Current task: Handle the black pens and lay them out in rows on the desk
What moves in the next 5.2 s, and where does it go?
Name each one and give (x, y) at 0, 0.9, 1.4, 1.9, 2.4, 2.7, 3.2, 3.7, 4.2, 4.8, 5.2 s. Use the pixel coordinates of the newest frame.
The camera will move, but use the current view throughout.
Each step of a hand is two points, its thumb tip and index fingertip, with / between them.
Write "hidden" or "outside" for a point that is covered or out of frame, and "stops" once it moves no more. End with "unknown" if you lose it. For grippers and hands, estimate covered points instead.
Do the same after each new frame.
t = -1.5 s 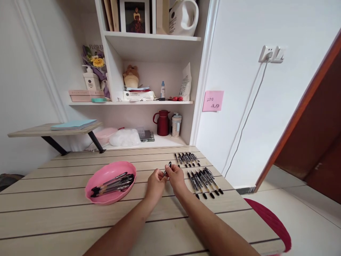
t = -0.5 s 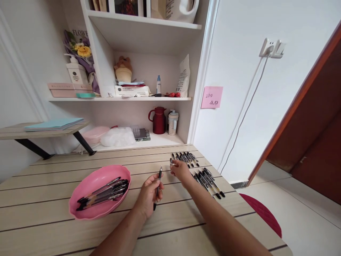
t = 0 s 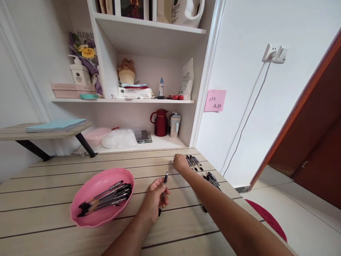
left hand: (167, 186)/(168, 180) (167, 185)/(168, 181) (167, 185)/(168, 182) (170, 186)/(167, 185) (169, 185)/(170, 187) stops

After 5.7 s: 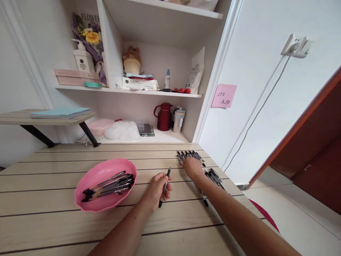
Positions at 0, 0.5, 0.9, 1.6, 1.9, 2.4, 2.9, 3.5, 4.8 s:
black pen: (165, 187) (170, 186) (177, 173) (181, 158) (182, 159) hidden hidden (182, 158) (182, 162)
left hand: (169, 177)/(171, 180) (172, 176)/(170, 175) (174, 163)/(173, 167) (178, 154)/(175, 155) (178, 154)/(175, 155) unknown
right hand: (184, 165)/(185, 166) (175, 198)/(177, 200) (176, 196)/(178, 200) (176, 197)/(176, 197) (175, 197)/(176, 198) (175, 198)/(175, 198) (175, 197)/(176, 198) (175, 197)/(176, 198) (175, 195)/(178, 203)

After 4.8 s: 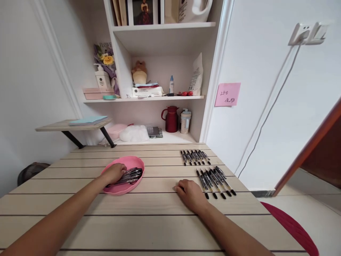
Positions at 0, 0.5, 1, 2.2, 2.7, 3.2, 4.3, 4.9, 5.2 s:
black pen: (127, 174) (138, 171) (169, 190) (170, 191) (170, 191) (171, 192) (172, 192) (169, 195) (169, 196)
clear and black pen cap: (137, 171) (148, 160) (175, 173) (199, 163) (193, 176) (198, 181) stops
left hand: (125, 172)/(125, 173) (142, 170)/(143, 168) (175, 183)/(172, 186) (173, 184)/(176, 182) (174, 184)/(177, 183) (175, 185)/(178, 183) (176, 185)/(177, 185) (176, 181)/(174, 185) (175, 180)/(175, 185)
right hand: (177, 186)/(180, 193) (174, 181)/(177, 191) (171, 173)/(175, 181) (199, 167)/(198, 165) (196, 180)/(195, 179) (203, 173)/(202, 174) (185, 171)/(186, 181) (176, 170)/(177, 177) (175, 169)/(177, 177)

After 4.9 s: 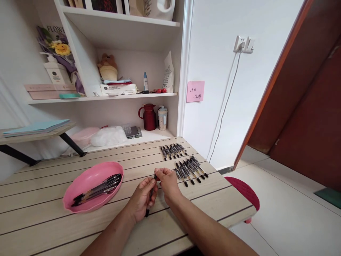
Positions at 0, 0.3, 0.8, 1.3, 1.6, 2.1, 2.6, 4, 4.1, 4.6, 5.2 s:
black pen: (151, 196) (151, 196) (151, 195) (150, 197) (150, 196) (151, 194) (150, 196) (166, 190) (168, 186) (174, 178) (176, 176)
left hand: (156, 180)/(156, 184) (156, 179)/(156, 184) (155, 179)/(156, 184) (155, 179)/(156, 185) (155, 180)/(157, 185) (156, 181)/(157, 185) (156, 181)/(158, 186) (167, 177)/(165, 182) (169, 173)/(167, 179) (174, 169)/(173, 171) (175, 168)/(174, 170)
right hand: (156, 169)/(158, 176) (154, 168)/(157, 175) (158, 167)/(157, 174) (155, 169)/(156, 175) (162, 161)/(161, 162) (183, 175)/(181, 174) (184, 183)/(185, 186) (186, 183)/(191, 186) stops

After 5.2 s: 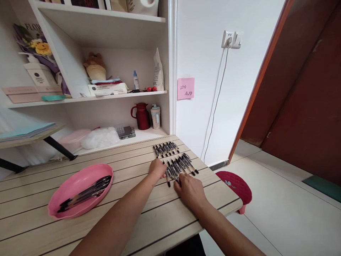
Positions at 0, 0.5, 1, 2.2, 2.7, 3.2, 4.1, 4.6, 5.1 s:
black pen: hidden hidden hidden hidden (110, 188) (134, 189) (134, 190) stops
clear and black pen cap: hidden hidden hidden hidden (118, 171) (140, 170) (137, 170) (140, 168) (150, 161)
right hand: (177, 181)/(180, 183) (178, 178)/(181, 184) (185, 174)/(186, 180) (140, 183)/(139, 187) (129, 177)/(131, 181) (137, 168)/(141, 175) (136, 169)/(138, 171) (140, 166)/(139, 171) (148, 159)/(149, 159)

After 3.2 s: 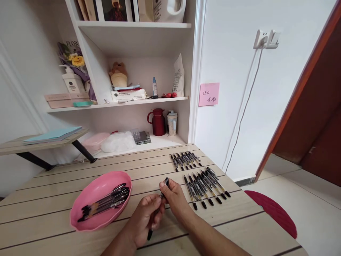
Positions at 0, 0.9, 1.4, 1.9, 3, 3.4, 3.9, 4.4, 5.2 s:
clear and black pen cap: (165, 186) (162, 186) (164, 184) (173, 175) (170, 163) (169, 163) stops
left hand: (163, 198)/(164, 205) (162, 198)/(163, 205) (162, 199)/(167, 198) (160, 199)/(164, 195) (161, 197)/(165, 192) (159, 195)/(163, 193) (158, 193)/(158, 194) (158, 193)/(160, 192) (159, 193)/(158, 196)
right hand: (161, 183)/(164, 191) (160, 185)/(161, 186) (163, 181)/(162, 185) (172, 172)/(171, 171) (173, 163)/(172, 159) (170, 163)/(171, 166) (175, 170)/(175, 170) (173, 167)/(173, 166) (152, 178)/(158, 185)

